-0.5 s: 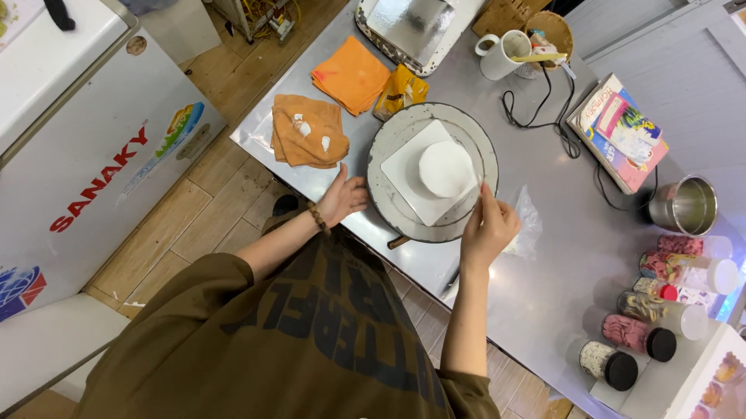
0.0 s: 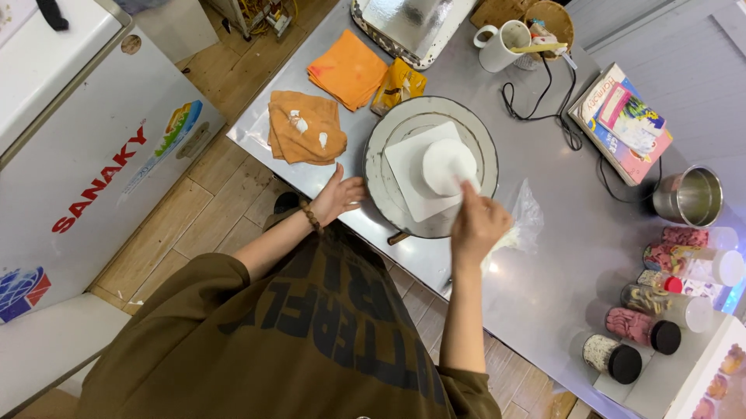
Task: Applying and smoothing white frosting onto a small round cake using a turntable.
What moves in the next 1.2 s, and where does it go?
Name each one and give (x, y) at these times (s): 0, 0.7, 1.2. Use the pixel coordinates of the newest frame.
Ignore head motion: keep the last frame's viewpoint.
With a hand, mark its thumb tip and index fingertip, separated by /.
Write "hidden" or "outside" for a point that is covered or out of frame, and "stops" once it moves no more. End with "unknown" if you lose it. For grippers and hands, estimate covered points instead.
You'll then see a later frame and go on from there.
translucent plastic scraper: (464, 178) (551, 259) (495, 300)
left hand: (337, 165)/(363, 180) (360, 176)/(369, 180) (376, 206)/(366, 194)
right hand: (468, 198)/(465, 184) (554, 272)/(577, 274) (508, 304)/(513, 310)

